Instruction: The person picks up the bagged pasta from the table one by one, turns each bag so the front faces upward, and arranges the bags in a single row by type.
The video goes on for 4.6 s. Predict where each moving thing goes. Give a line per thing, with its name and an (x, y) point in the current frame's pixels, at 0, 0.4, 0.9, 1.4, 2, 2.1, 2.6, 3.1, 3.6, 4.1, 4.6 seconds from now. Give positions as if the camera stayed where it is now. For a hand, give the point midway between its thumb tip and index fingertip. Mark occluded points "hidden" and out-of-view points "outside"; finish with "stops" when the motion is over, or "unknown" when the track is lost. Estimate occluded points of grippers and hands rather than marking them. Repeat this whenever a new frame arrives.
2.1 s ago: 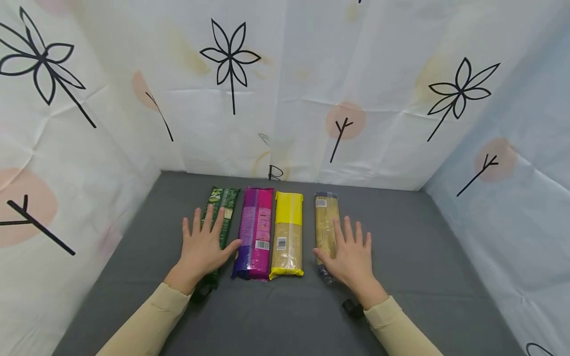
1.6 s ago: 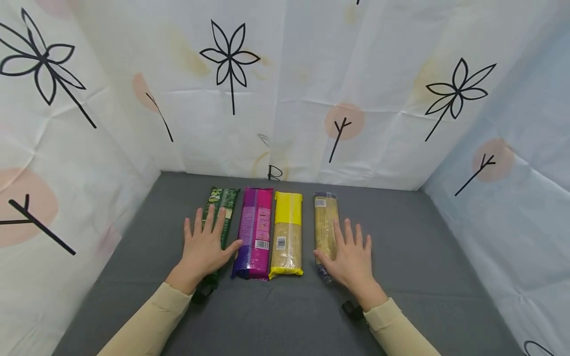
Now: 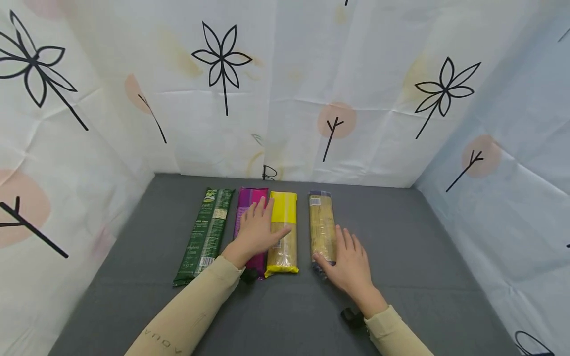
left hand: (279, 213) (303, 204) (318, 205) (322, 210) (323, 221) (323, 221) (323, 221) (321, 223) (319, 219) (315, 216) (316, 213)

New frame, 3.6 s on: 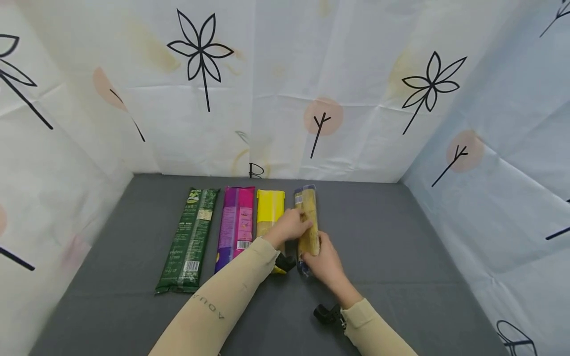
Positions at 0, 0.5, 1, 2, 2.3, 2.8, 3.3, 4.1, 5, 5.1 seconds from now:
clear spaghetti bag with navy label: (308, 228) (305, 226) (305, 221) (301, 223) (303, 225) (313, 225) (337, 221) stops
left hand: (308, 218) (304, 216) (304, 212) (295, 212) (297, 213) (311, 221) (334, 237) (337, 243) (333, 246) (330, 243)
right hand: (308, 244) (306, 241) (307, 242) (310, 241) (316, 238) (326, 235) (348, 229) stops

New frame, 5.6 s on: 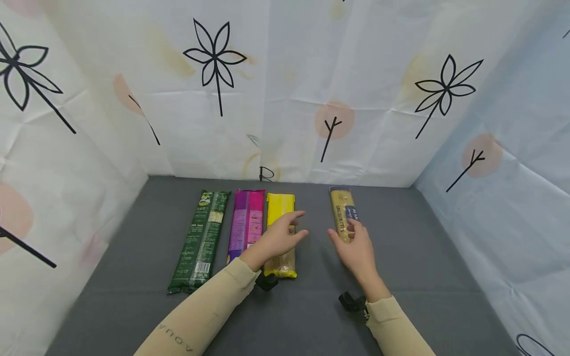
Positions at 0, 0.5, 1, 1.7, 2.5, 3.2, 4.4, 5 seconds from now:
yellow spaghetti bag: (281, 234) (281, 234) (280, 236) (286, 247) (288, 252) (287, 251) (295, 229) (300, 218)
left hand: (305, 223) (280, 207) (279, 203) (282, 212) (281, 208) (278, 202) (278, 183) (282, 183)
right hand: (338, 225) (301, 240) (284, 245) (289, 260) (291, 265) (291, 265) (299, 243) (306, 237)

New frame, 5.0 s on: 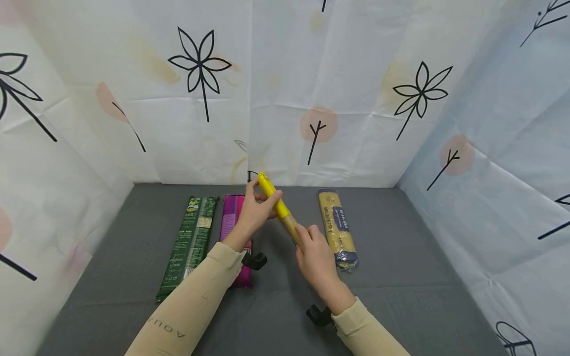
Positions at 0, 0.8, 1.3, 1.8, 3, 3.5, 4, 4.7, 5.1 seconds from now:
yellow spaghetti bag: (288, 220) (282, 225) (281, 223) (281, 218) (275, 229) (287, 225) (303, 223) stops
left hand: (269, 186) (261, 195) (258, 196) (260, 191) (260, 196) (275, 210) (301, 235) (299, 243) (299, 242)
right hand: (294, 237) (289, 241) (287, 242) (288, 242) (287, 237) (298, 230) (312, 225) stops

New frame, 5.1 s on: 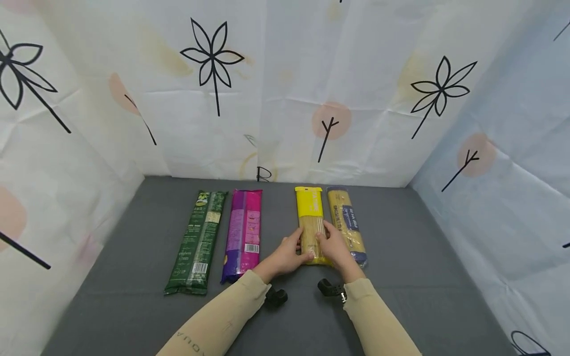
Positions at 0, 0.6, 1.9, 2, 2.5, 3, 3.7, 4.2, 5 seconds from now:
left hand: (308, 241) (308, 241) (270, 215) (265, 211) (245, 203) (244, 203) (246, 207) (246, 200) (240, 193)
right hand: (319, 226) (319, 226) (292, 224) (286, 227) (265, 238) (251, 245) (252, 251) stops

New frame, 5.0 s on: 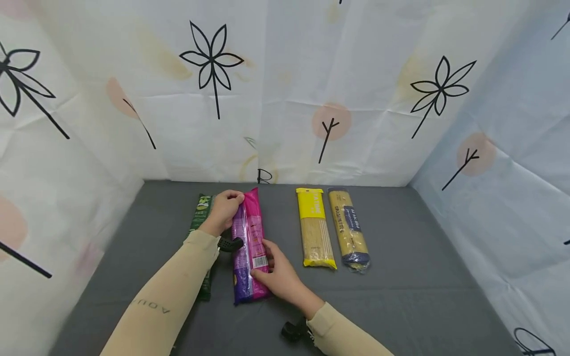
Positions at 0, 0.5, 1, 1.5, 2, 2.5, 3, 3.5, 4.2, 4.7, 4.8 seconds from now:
magenta and purple spaghetti bag: (250, 245) (257, 235) (261, 234) (268, 224) (271, 215) (267, 217) (266, 215) (263, 217) (263, 225) (265, 231) (266, 231)
left hand: (241, 195) (241, 185) (244, 187) (251, 185) (252, 185) (250, 189) (245, 187) (243, 183) (249, 187) (252, 192) (254, 193)
right hand: (254, 255) (264, 244) (268, 242) (275, 233) (277, 232) (269, 236) (265, 238) (270, 236) (274, 233) stops

